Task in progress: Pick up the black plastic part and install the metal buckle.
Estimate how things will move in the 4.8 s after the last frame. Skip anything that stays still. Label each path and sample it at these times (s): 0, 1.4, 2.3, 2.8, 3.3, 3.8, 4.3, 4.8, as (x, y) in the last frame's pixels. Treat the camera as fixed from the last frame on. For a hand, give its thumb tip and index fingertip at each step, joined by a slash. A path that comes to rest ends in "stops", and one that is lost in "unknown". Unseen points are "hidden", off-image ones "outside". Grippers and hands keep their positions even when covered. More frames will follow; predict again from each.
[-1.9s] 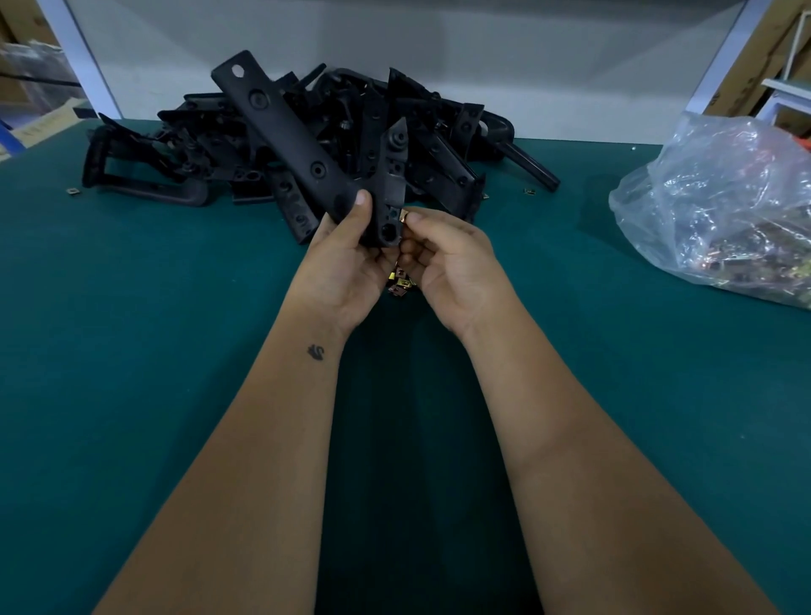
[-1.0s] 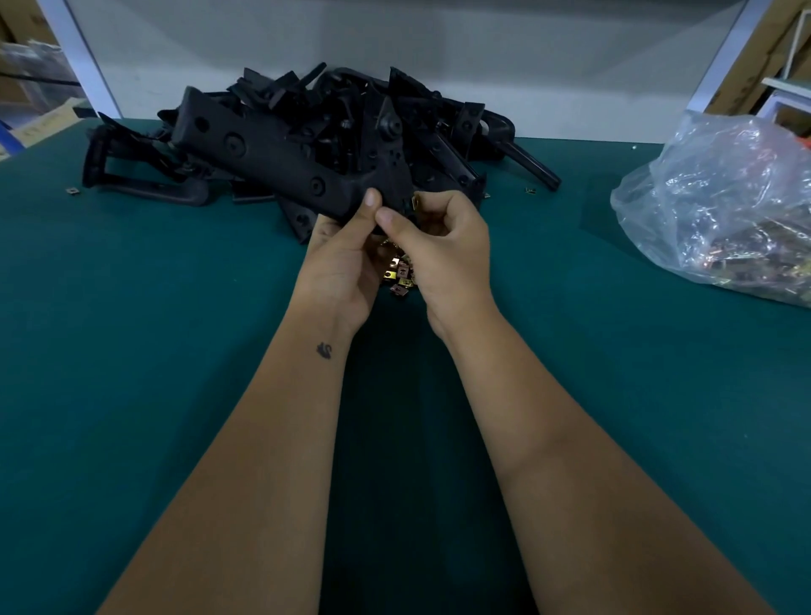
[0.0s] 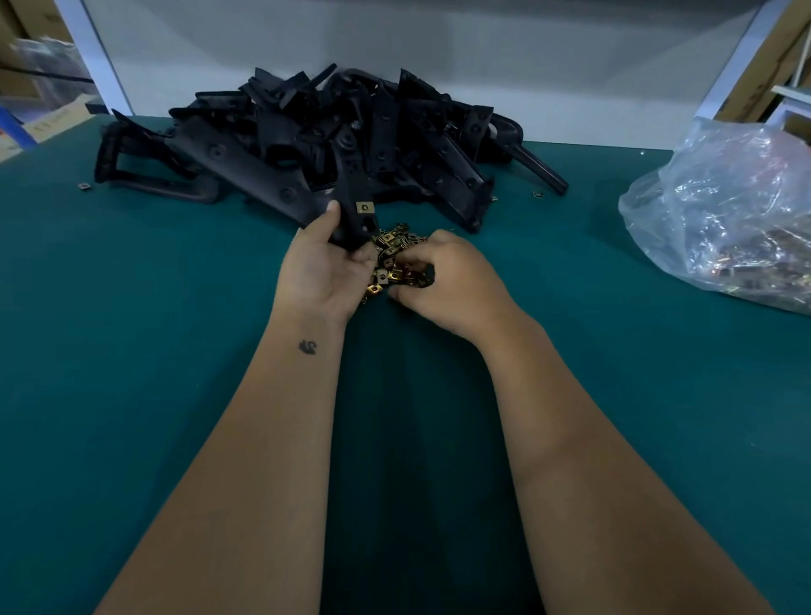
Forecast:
black L-shaped plastic part: (290, 195) (341, 185) (357, 187) (327, 183) (321, 190) (338, 183) (349, 187) (585, 269)
small brass metal buckle: (365, 207) (389, 236) (398, 226) (403, 221) (397, 211) (398, 223) (415, 218) (698, 276)
small brass metal buckle: hidden (429, 196) (414, 184) (406, 177) (390, 166) (402, 175) (417, 170) (683, 227)
left hand: (345, 207)/(344, 210) (384, 193)/(392, 205) (412, 208)/(384, 179) (373, 203)/(371, 179) (363, 201)/(361, 187) (374, 207)/(378, 194) (383, 204)/(385, 188) (534, 205)/(539, 187)
right hand: (387, 289)/(393, 270) (424, 209)/(425, 196) (413, 194)/(464, 164) (410, 191)/(451, 169) (384, 219)/(407, 230) (369, 200)/(407, 198) (379, 211)/(398, 209) (641, 273)/(665, 274)

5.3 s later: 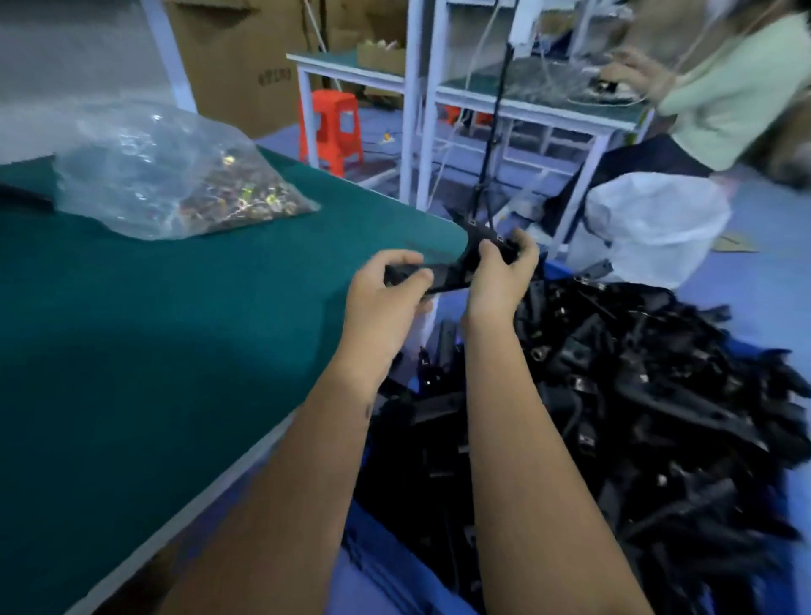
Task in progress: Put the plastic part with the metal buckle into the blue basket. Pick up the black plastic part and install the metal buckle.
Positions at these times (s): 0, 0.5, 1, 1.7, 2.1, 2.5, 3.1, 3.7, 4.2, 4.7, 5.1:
black L-shaped plastic part: (454, 270) (571, 278) hidden hidden hidden hidden hidden hidden hidden hidden hidden
left hand: (422, 273)/(422, 260) (504, 313)/(522, 311) (44, 304)/(71, 301) outside outside outside outside outside outside outside outside
right hand: (486, 243)/(507, 231) (577, 279)/(624, 265) (70, 252)/(83, 198) outside outside outside outside outside outside outside outside

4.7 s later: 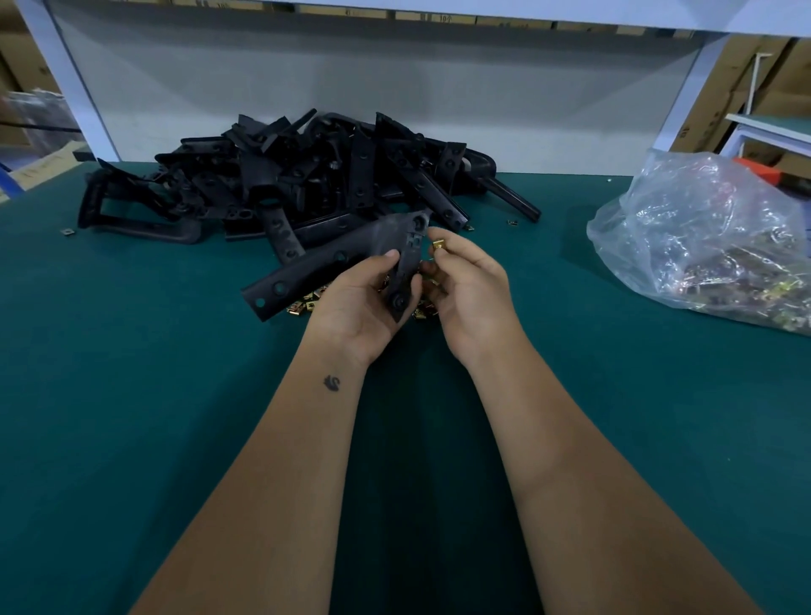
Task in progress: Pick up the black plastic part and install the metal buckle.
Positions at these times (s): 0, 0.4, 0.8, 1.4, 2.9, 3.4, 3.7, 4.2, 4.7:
black L-shaped plastic part: (347, 254) (342, 254) (347, 253) (346, 254) (352, 234) (263, 248) (298, 245) (326, 241) (327, 251)
small brass metal buckle: (438, 245) (435, 246) (421, 249) (422, 248) (424, 245) (328, 218) (362, 215) (393, 222) (389, 219)
small brass metal buckle: hidden hidden hidden hidden hidden hidden (400, 286) (420, 253) (415, 250)
left hand: (402, 255)/(406, 252) (398, 251)/(401, 251) (399, 255)/(401, 251) (401, 254)/(410, 253) (406, 248)/(389, 258) (334, 246)/(323, 242) (357, 243)/(347, 239) (390, 254)/(367, 253) (392, 263)/(386, 254)
right hand: (432, 255)/(425, 232) (430, 255)/(429, 241) (418, 259)/(418, 244) (419, 256)/(418, 244) (421, 257)/(437, 219) (385, 304)/(386, 286) (398, 288)/(397, 283) (422, 254)/(417, 247) (412, 260)/(414, 244)

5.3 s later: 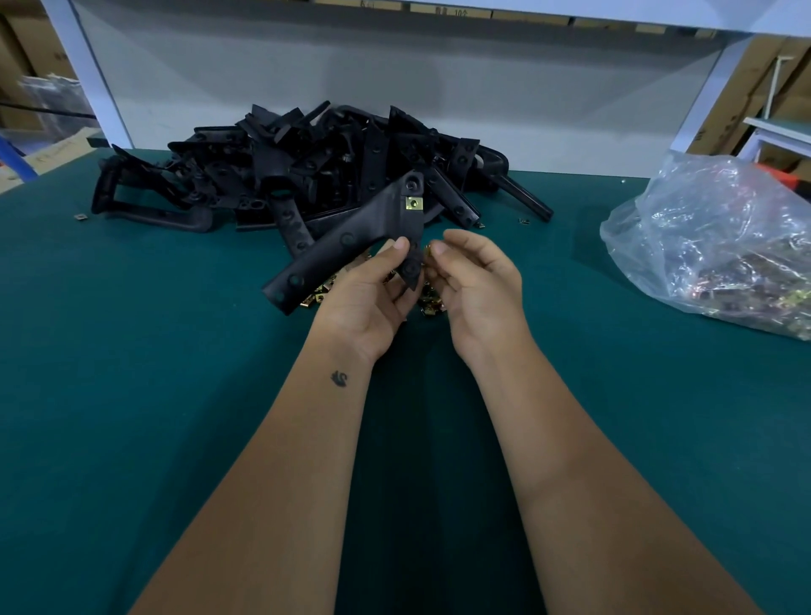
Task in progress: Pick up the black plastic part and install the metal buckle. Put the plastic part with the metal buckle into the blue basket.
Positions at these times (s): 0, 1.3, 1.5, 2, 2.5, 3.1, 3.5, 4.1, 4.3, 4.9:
black L-shaped plastic part: (354, 235) (360, 237) (360, 237) (348, 241) (354, 239) (460, 238) (636, 293) outside outside hidden
small brass metal buckle: (413, 203) (419, 201) (419, 202) (407, 200) (415, 202) (538, 230) (731, 281) hidden hidden hidden
small brass metal buckle: (428, 250) (425, 244) (420, 244) (417, 242) (420, 245) (523, 266) (711, 326) hidden hidden hidden
left hand: (409, 244)/(404, 241) (418, 245)/(422, 243) (416, 245)/(419, 243) (396, 245)/(412, 246) (402, 246)/(421, 249) (408, 231)/(410, 247) (555, 304)/(588, 322) outside outside outside
right hand: (427, 251)/(440, 238) (427, 244)/(442, 239) (424, 244)/(437, 240) (396, 246)/(407, 247) (401, 247)/(416, 253) (508, 260)/(505, 275) (687, 322)/(668, 321) outside outside outside

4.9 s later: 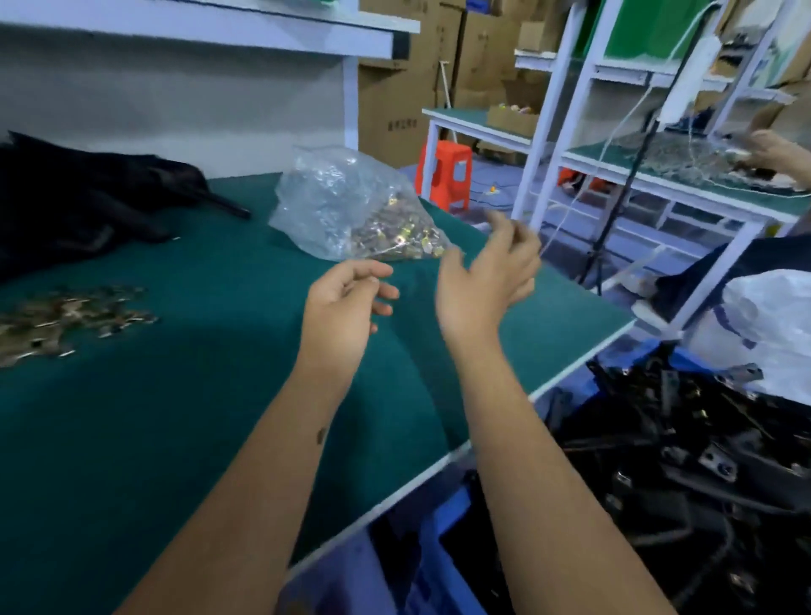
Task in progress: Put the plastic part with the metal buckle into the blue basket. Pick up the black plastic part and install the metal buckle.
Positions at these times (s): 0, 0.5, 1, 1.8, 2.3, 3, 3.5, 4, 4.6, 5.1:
black L-shaped plastic part: (103, 214) (103, 214) (99, 207) (133, 323) (30, 259) outside outside outside outside outside
small brass metal buckle: hidden hidden hidden hidden hidden hidden hidden hidden (76, 257) (42, 259)
left hand: (367, 287)/(391, 276) outside/(6, 309) outside/(18, 286) outside/(5, 256) (26, 283)/(68, 272) outside outside outside outside (1, 265)/outside
right hand: (453, 253)/(486, 216) (111, 277)/(116, 258) (125, 245)/(129, 242) (162, 275)/(136, 243) (134, 249)/(109, 223) (95, 284)/(91, 281) (138, 306)/(124, 307) (128, 319)/(141, 314) (77, 272)/(66, 257) (42, 268)/(50, 246)

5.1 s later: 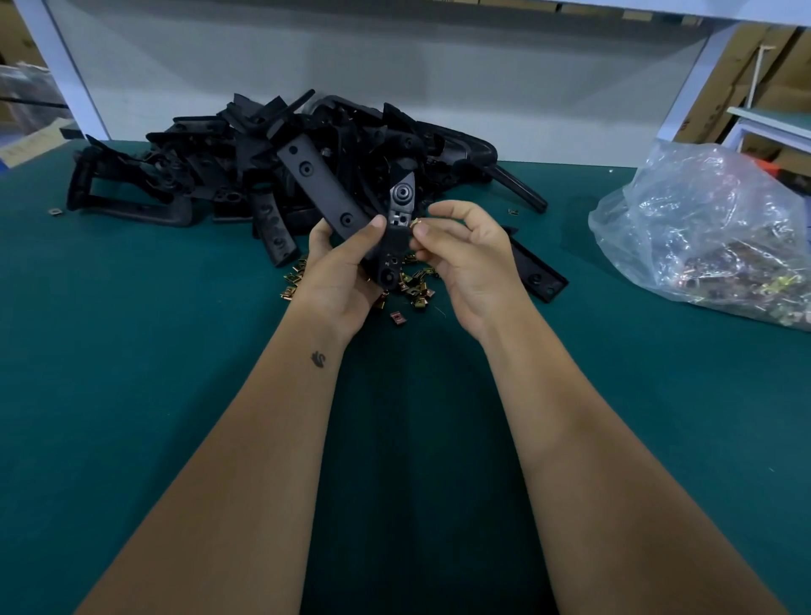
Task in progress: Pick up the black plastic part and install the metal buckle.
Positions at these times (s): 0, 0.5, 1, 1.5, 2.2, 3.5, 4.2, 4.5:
black L-shaped plastic part: (346, 218) (361, 217) (356, 214) (307, 220) (324, 225) (334, 214) (313, 232) (317, 226)
small brass metal buckle: (416, 223) (399, 217) (383, 212) (370, 207) (377, 207) (399, 202) (361, 194) (374, 193)
small brass metal buckle: hidden hidden hidden hidden (410, 235) (399, 241) (375, 232) (388, 231)
left hand: (382, 221)/(364, 211) (403, 231)/(375, 207) (402, 234)/(357, 204) (352, 216)/(317, 214) (364, 227)/(351, 219) (378, 217)/(355, 209) (356, 222)/(354, 220) (366, 230)/(340, 217)
right hand: (413, 232)/(425, 213) (426, 233)/(450, 201) (414, 232)/(445, 200) (386, 301)/(396, 304) (416, 247)/(409, 233) (394, 249)/(404, 215) (394, 218)/(393, 256) (369, 233)/(399, 265)

